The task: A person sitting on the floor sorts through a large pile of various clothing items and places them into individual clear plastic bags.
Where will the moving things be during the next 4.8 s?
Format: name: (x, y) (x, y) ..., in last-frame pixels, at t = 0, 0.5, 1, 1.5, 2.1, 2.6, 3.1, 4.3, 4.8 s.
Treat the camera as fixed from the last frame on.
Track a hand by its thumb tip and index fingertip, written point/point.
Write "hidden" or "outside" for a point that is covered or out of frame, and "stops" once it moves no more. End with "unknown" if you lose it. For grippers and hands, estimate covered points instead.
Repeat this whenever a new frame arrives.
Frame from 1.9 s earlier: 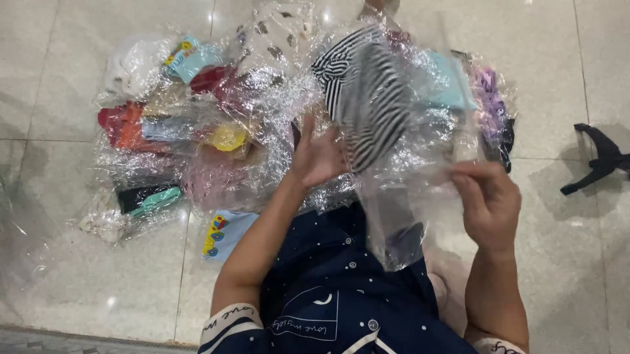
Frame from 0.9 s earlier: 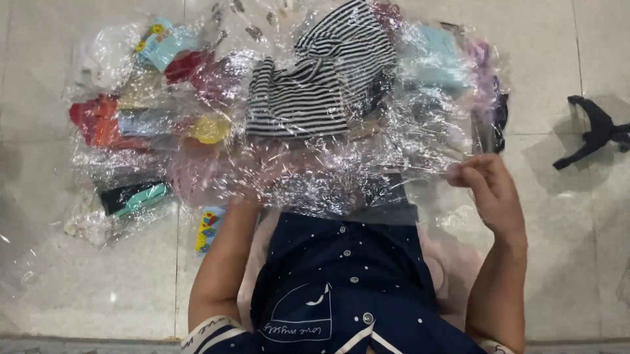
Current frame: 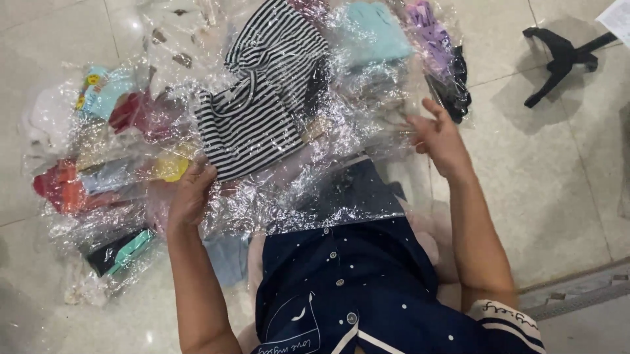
black-and-white striped shirt: (249, 133) (253, 133) (249, 141) (255, 146) (389, 154) (471, 247) (488, 267) hidden hidden
clear plastic bag: (305, 157) (312, 162) (304, 172) (317, 170) (302, 169) (299, 172) (274, 181) (159, 341) (162, 342)
light blue shark-print shirt: (228, 260) (228, 260) (228, 260) (228, 260) (228, 260) (228, 260) (228, 260) (228, 260) (194, 265)
left hand: (213, 169)/(214, 156) (213, 173)/(212, 160) (223, 167)/(222, 158) (218, 166)/(226, 160) (225, 160)/(227, 151) (207, 167)/(214, 153) (148, 200)/(156, 195) (173, 310)/(152, 327) (195, 269)/(173, 269)
right hand: (411, 123)/(424, 104) (449, 120)/(445, 122) (408, 135)/(386, 128) (282, 144)/(293, 136) (423, 170)/(426, 144) (480, 256)/(478, 256) (447, 101)/(457, 56) (221, 294)/(206, 293) (220, 255)/(222, 248)

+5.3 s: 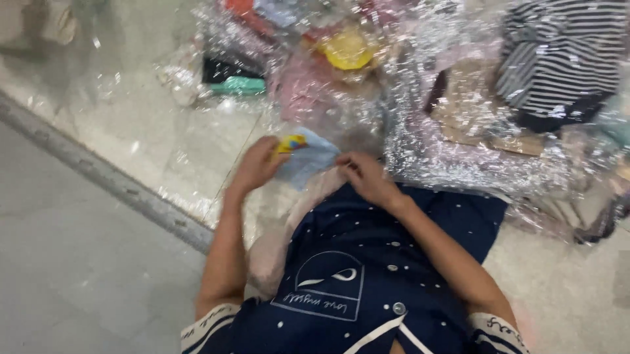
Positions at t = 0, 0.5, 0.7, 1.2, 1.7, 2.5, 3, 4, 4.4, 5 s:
light blue shark-print shirt: (305, 157) (428, 146) (503, 164) (612, 149) (578, 160) (501, 152) (462, 147) (449, 153) (442, 150) (442, 148)
clear plastic bag: (315, 148) (427, 138) (503, 151) (557, 163) (540, 174) (509, 201) (503, 207) (504, 213) (507, 216) (481, 204)
left hand: (287, 157)/(279, 149) (363, 125)/(364, 104) (448, 127)/(448, 114) (489, 107)/(508, 90) (472, 146)/(476, 143) (429, 138)/(421, 127) (414, 136)/(405, 126) (418, 149)/(414, 126) (415, 146)/(413, 125) (420, 146)/(418, 127)
right hand: (341, 172)/(338, 165) (497, 175)/(498, 143) (554, 191)/(546, 148) (618, 161)/outside (481, 198)/(556, 154) outside (612, 236)/outside (625, 249)/(629, 257) outside (593, 229)/(609, 223)

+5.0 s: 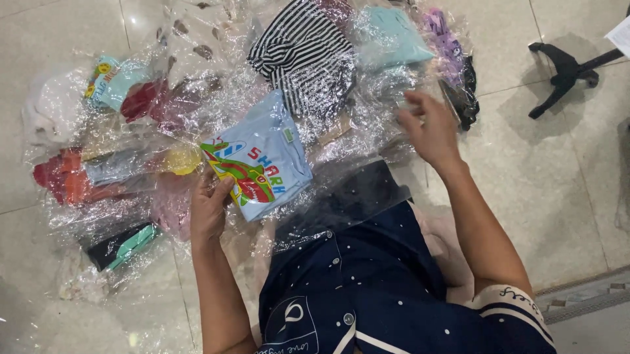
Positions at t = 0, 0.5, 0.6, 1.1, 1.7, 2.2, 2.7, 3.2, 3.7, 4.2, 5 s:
light blue shark-print shirt: (260, 159) (257, 164) (257, 162) (263, 154) (270, 163) (405, 154) (510, 252) (527, 243) stops
clear plastic bag: (325, 167) (322, 168) (321, 166) (316, 169) (337, 166) (374, 171) (355, 162) (307, 180) (104, 307) outside (135, 330)
left hand: (231, 181)/(224, 166) (229, 184)/(223, 169) (229, 184)/(222, 168) (232, 180)/(226, 163) (233, 185)/(232, 171) (257, 162)/(264, 143) (237, 169)/(239, 153) (182, 188)/(187, 179) (6, 305)/(9, 299) (81, 345)/outside (147, 223)/(99, 225)
right hand: (399, 114)/(407, 99) (383, 117)/(389, 116) (385, 121)/(391, 119) (419, 109)/(418, 114) (309, 168)/(309, 140) (436, 178)/(427, 162) (509, 249)/(514, 251) (578, 149)/(613, 137) (174, 209)/(143, 181) (221, 277)/(204, 288) (318, 29)/outside

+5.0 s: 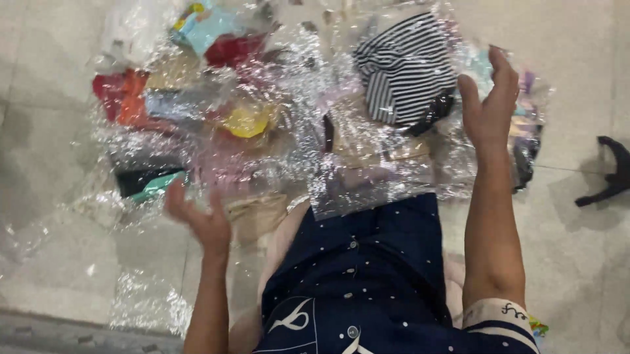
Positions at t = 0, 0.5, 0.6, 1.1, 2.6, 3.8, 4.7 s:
black-and-white striped garment with dark trim: (408, 74) (406, 67) (418, 74) (402, 122) (385, 124) (398, 147) (498, 250)
clear plastic bag: (408, 71) (415, 64) (423, 73) (405, 127) (415, 173) (403, 172) (375, 169)
left hand: (221, 192)/(183, 180) (424, 142)/(429, 83) (418, 122)/(436, 84) (365, 128)/(391, 125) (352, 161)/(358, 163) (342, 163)/(351, 170) (324, 157)/(329, 131)
right hand: (456, 80)/(489, 53) (496, 83)/(498, 87) (504, 88)/(504, 89) (411, 189)/(457, 124) (484, 196)/(479, 167) (428, 170)/(428, 155) (506, 278)/(503, 281)

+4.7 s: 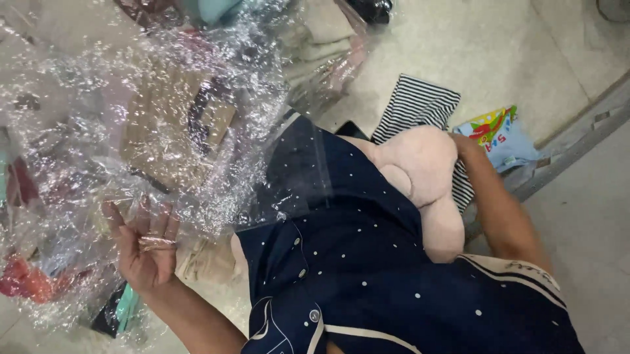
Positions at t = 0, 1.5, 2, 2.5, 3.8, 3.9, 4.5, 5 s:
black-and-white striped garment with dark trim: (418, 110) hidden (403, 142) stops
clear plastic bag: (222, 167) (221, 322) (205, 353) stops
cream beige garment: (209, 262) (209, 262) (209, 262) (206, 243) (173, 157) (169, 162) (168, 192) (189, 200)
clear plastic bag: (209, 260) (209, 260) (209, 260) (172, 260) (200, 164) (197, 170) (200, 177) (234, 163)
left hand: (124, 233)/(109, 207) outside (200, 312)/(188, 328) (182, 260)/(140, 253) (161, 226)/(130, 213) (130, 242)/(95, 237) (87, 233)/(118, 194) (134, 245)/(141, 229)
right hand: (447, 127)/(449, 129) (191, 300)/(185, 309) (186, 317)/(180, 318) (138, 295)/(124, 304) (209, 160)/(200, 142) (196, 146)/(191, 134) (92, 194)/(81, 202) (224, 80)/(218, 72)

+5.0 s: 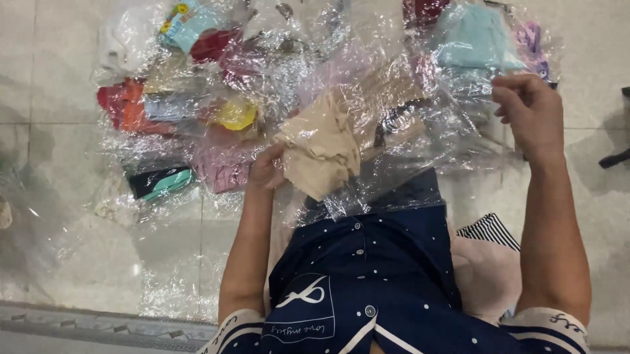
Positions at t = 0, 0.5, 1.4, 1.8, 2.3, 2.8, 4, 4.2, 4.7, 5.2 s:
cream beige garment: (320, 146) (320, 148) (322, 150) (326, 149) (343, 148) (539, 199) hidden hidden hidden (466, 244)
clear plastic bag: (384, 148) (389, 147) (384, 144) (392, 157) (383, 172) (381, 171) (151, 229) (151, 246) (149, 259) (149, 259)
bagged tan ribbed top with dark trim: (389, 103) (389, 103) (389, 103) (389, 103) (389, 103) (389, 103) (389, 103) (389, 103) (389, 103) (356, 103)
left hand: (278, 145)/(291, 138) (279, 134)/(294, 114) (288, 143)/(295, 118) (284, 141)/(299, 133) (282, 152)/(290, 143) (283, 131)/(299, 115) (25, 214)/(31, 215) (72, 232)/(74, 233) (191, 222)/(159, 234) (193, 206)/(161, 209)
right hand: (498, 92)/(497, 84) (517, 90)/(528, 89) (469, 94)/(430, 78) (417, 141)/(396, 110) (384, 161)/(359, 150) (547, 217)/(550, 207) (200, 192)/(195, 181) (213, 226)/(176, 207) (227, 237)/(212, 225) (346, 116)/(351, 96)

